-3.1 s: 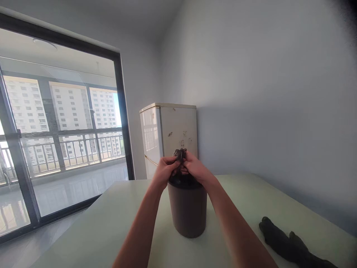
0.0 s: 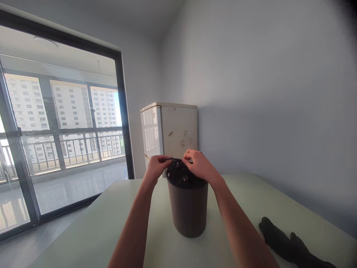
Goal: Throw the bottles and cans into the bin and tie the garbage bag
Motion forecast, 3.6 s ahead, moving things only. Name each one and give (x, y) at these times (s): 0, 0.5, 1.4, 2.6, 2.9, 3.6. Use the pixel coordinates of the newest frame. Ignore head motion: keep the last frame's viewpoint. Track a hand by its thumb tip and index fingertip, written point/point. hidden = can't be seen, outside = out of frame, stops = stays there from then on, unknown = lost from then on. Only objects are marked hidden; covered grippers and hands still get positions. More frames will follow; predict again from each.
left hand: (174, 161)/(173, 159) (175, 158)/(173, 161) (167, 168)/(171, 167) (179, 162)/(178, 165) (185, 162)/(186, 162) (173, 149)/(175, 148)
right hand: (184, 159)/(185, 165) (185, 159)/(187, 165) (187, 163)/(188, 168) (185, 154)/(185, 161) (178, 154)/(179, 158) (186, 147)/(184, 151)

